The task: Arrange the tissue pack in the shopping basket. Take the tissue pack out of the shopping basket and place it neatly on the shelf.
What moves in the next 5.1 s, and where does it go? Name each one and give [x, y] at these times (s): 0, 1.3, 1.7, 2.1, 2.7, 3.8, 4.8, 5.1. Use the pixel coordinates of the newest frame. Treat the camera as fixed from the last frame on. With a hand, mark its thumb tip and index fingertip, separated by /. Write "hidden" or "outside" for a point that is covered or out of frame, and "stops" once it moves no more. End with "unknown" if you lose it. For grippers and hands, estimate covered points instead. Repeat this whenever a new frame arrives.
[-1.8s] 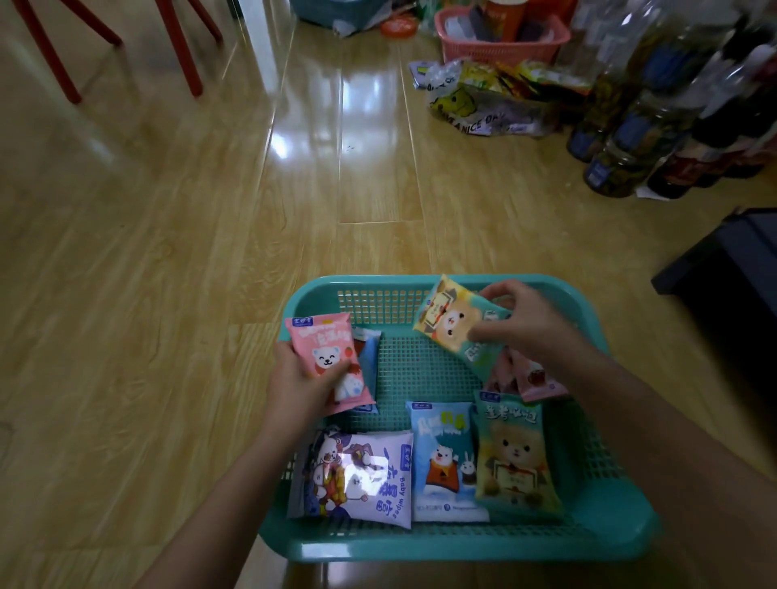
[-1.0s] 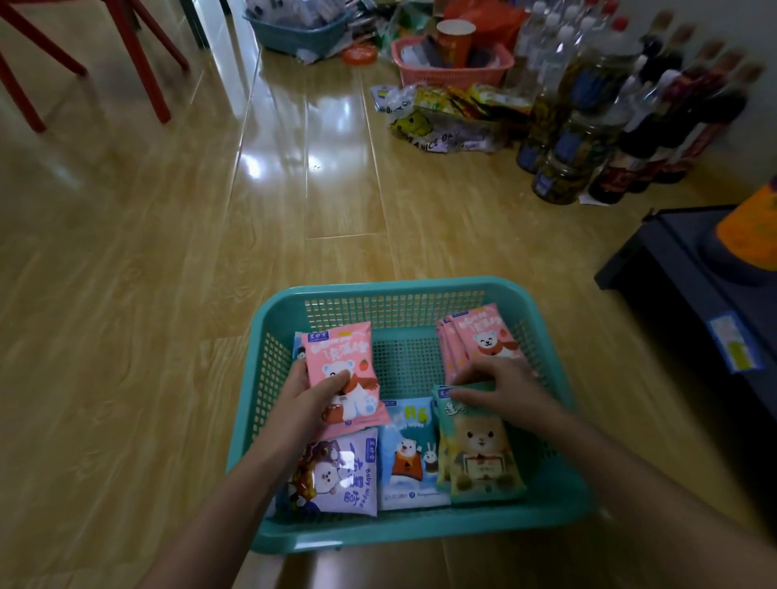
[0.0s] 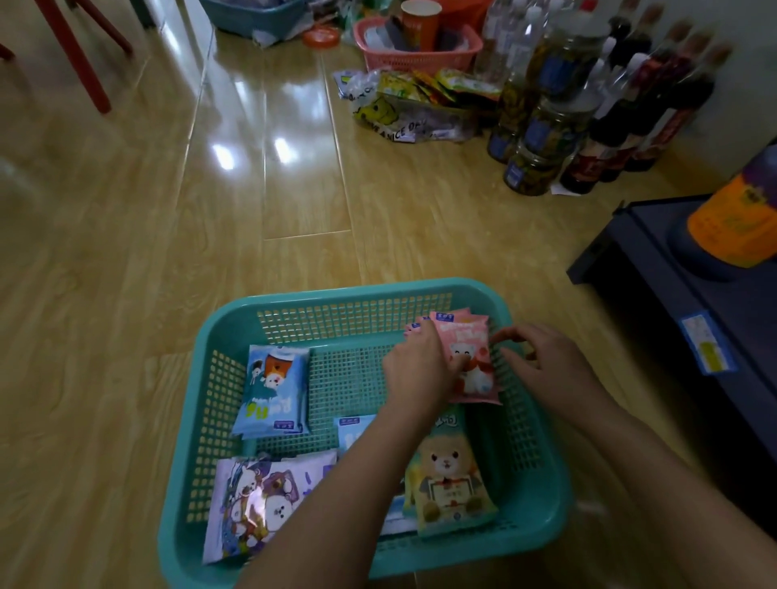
blue bear tissue packs: [273, 390] [151, 376] [35, 409] [66, 403] [197, 470] hidden hidden hidden
blue bear tissue pack: hidden [275, 394] [284, 409] [327, 346] [364, 486] hidden hidden hidden
left hand: [465, 349]/[428, 329] [212, 368]/[189, 356] [131, 435]/[155, 399] [150, 431]/[179, 382] [223, 375]/[239, 382] [231, 384]/[195, 358] unknown
right hand: [499, 347]/[490, 336] [325, 369]/[271, 367] [301, 404]/[268, 368] [313, 333]/[333, 322] [361, 456]/[389, 454] [527, 402]/[536, 378] unknown

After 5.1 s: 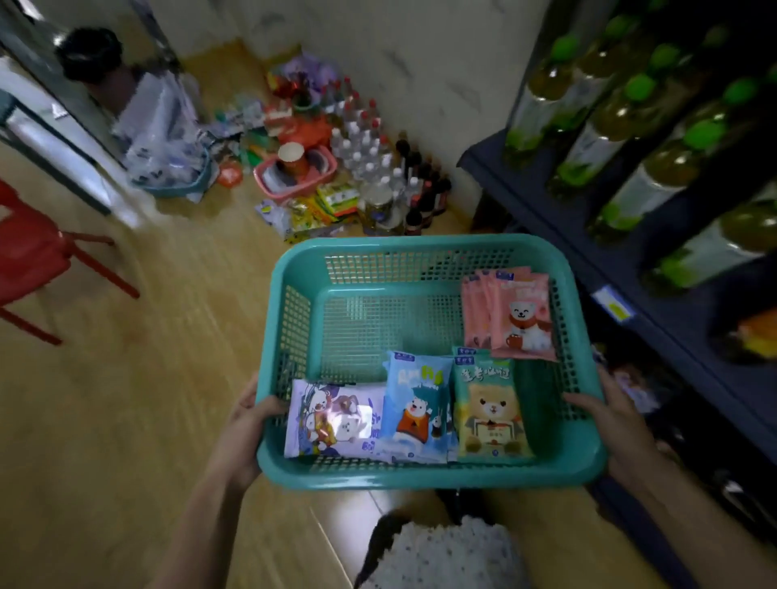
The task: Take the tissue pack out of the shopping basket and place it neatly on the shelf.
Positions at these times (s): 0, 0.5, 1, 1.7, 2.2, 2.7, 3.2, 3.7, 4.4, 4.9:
teal plastic basket: [430, 362] outside hidden hidden hidden hidden outside outside outside outside
purple cartoon tissue packs: [338, 419] [338, 419] [338, 419] [338, 419] [338, 419] [338, 419] [338, 419] [338, 419] [338, 419] outside
left hand: [287, 412]/[298, 371] outside unknown
right hand: [558, 387]/[560, 356] outside unknown

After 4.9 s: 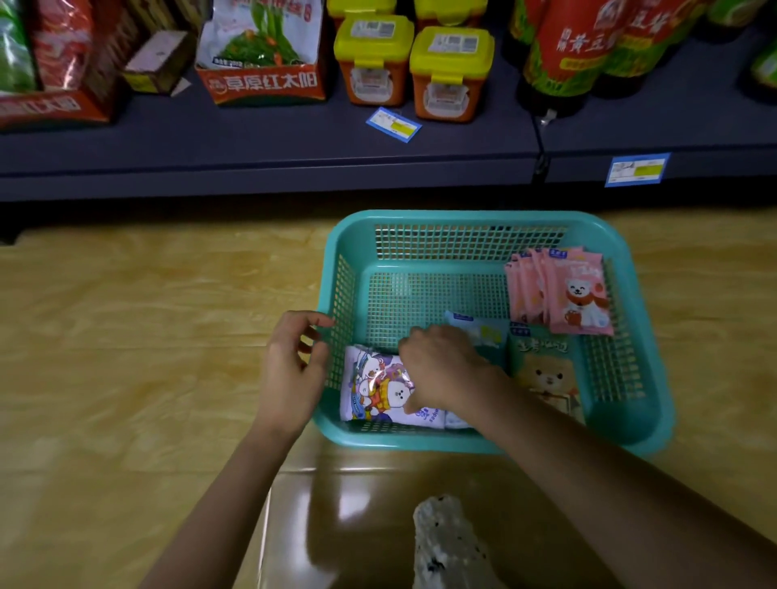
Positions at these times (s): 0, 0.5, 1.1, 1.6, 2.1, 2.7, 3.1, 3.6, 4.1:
purple cartoon tissue packs: [388, 387] [378, 387] [594, 342] [586, 370] [551, 378] hidden hidden hidden hidden
purple cartoon tissue packs: hidden [377, 349] [396, 386] [396, 390] [382, 348] hidden hidden hidden hidden
left hand: [321, 342]/[335, 324] [310, 326]/[322, 311] [397, 405]/[397, 362] [405, 417]/[398, 372] [402, 362]/[396, 337] unknown
right hand: [398, 401]/[409, 352] [394, 402]/[415, 372] [581, 357]/[576, 312] [575, 363]/[580, 315] [526, 384]/[564, 319] unknown

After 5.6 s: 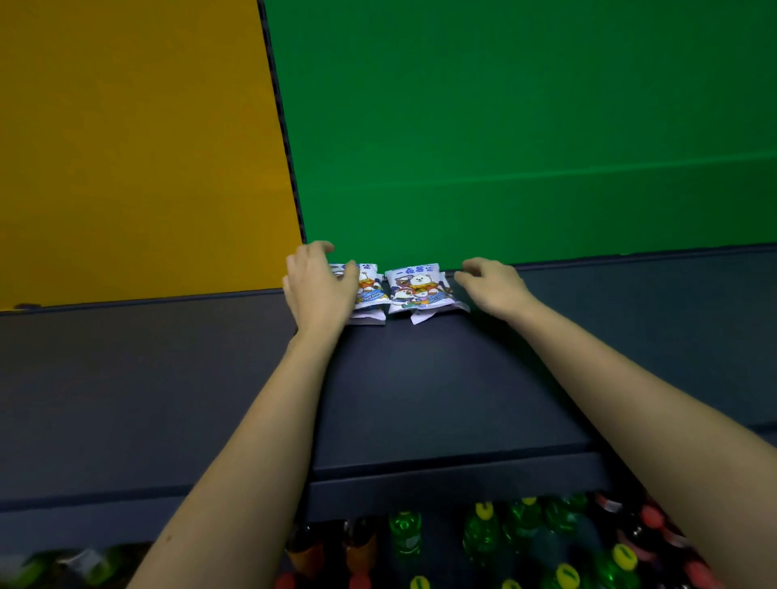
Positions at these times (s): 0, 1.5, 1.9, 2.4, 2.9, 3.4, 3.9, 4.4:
left hand: [348, 257]/[329, 246] outside outside outside outside outside outside outside

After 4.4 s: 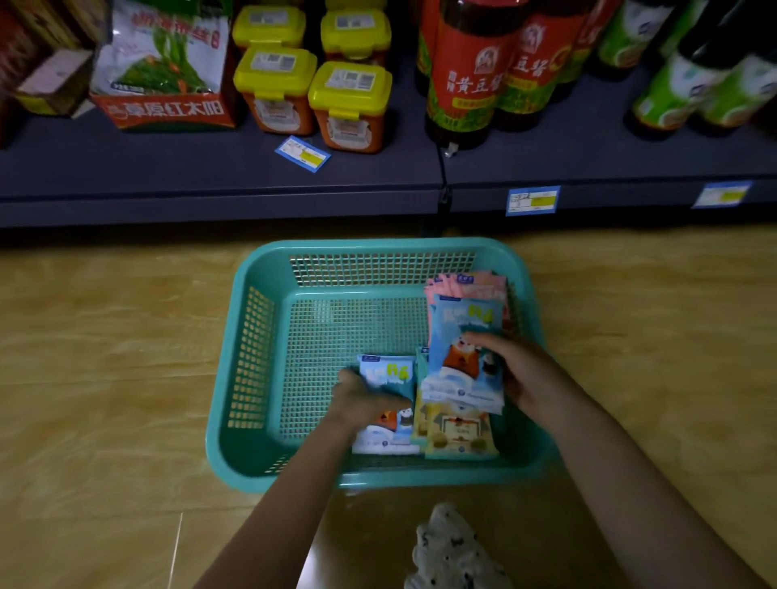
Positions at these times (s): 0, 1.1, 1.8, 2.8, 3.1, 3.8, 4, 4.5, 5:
blue bear tissue packs: [465, 353] outside hidden hidden hidden hidden hidden hidden hidden
blue bear tissue packs: [386, 404] outside hidden hidden hidden hidden hidden hidden hidden
left hand: [415, 407]/[373, 384] outside/[5, 103] unknown
right hand: [458, 337]/[452, 323] outside unknown

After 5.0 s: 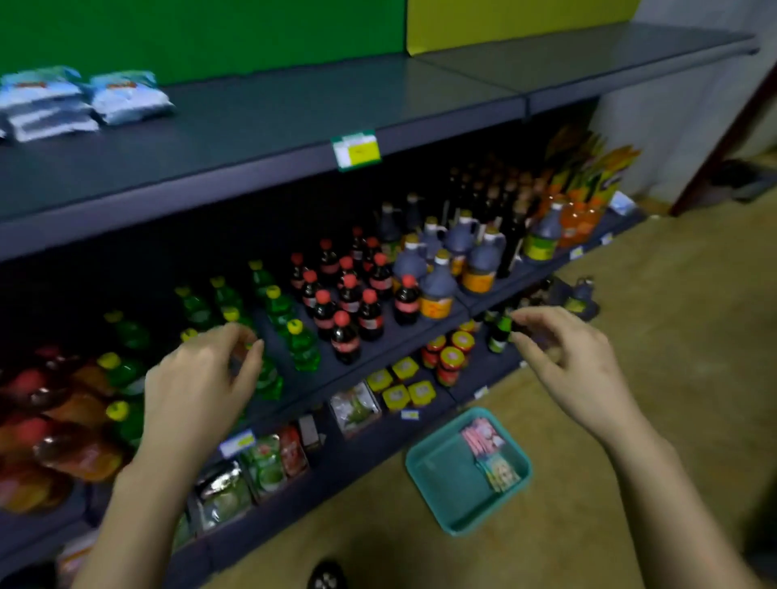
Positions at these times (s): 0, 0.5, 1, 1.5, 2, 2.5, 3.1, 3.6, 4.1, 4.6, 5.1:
green and yellow bear tissue packs: [500, 472] [500, 472] [500, 472] [500, 472] [500, 472] [501, 474] [514, 470] [528, 455] [521, 454] [533, 371] [564, 246]
green and yellow bear tissue packs: hidden hidden hidden hidden hidden hidden [497, 477] [504, 472] [483, 477] [476, 417] [514, 340]
left hand: [262, 347]/[251, 355] [460, 484]/[452, 487] [520, 408]/[507, 409] [499, 454]/[490, 455] [471, 486]/[467, 488] [484, 486]/[482, 485] [493, 478]/[489, 477] [517, 468]/[502, 469] [496, 475]/[481, 473] [491, 415]/[470, 410] [572, 324]/[474, 338]
right hand: [514, 336]/[508, 318] [699, 463]/[684, 445] [656, 395]/[641, 383] [577, 417]/[567, 412] [505, 472]/[507, 462] [499, 482]/[502, 476] [510, 474]/[507, 471] [523, 458]/[520, 453] [518, 461]/[511, 450] [531, 371]/[522, 362] [570, 233]/[551, 226]

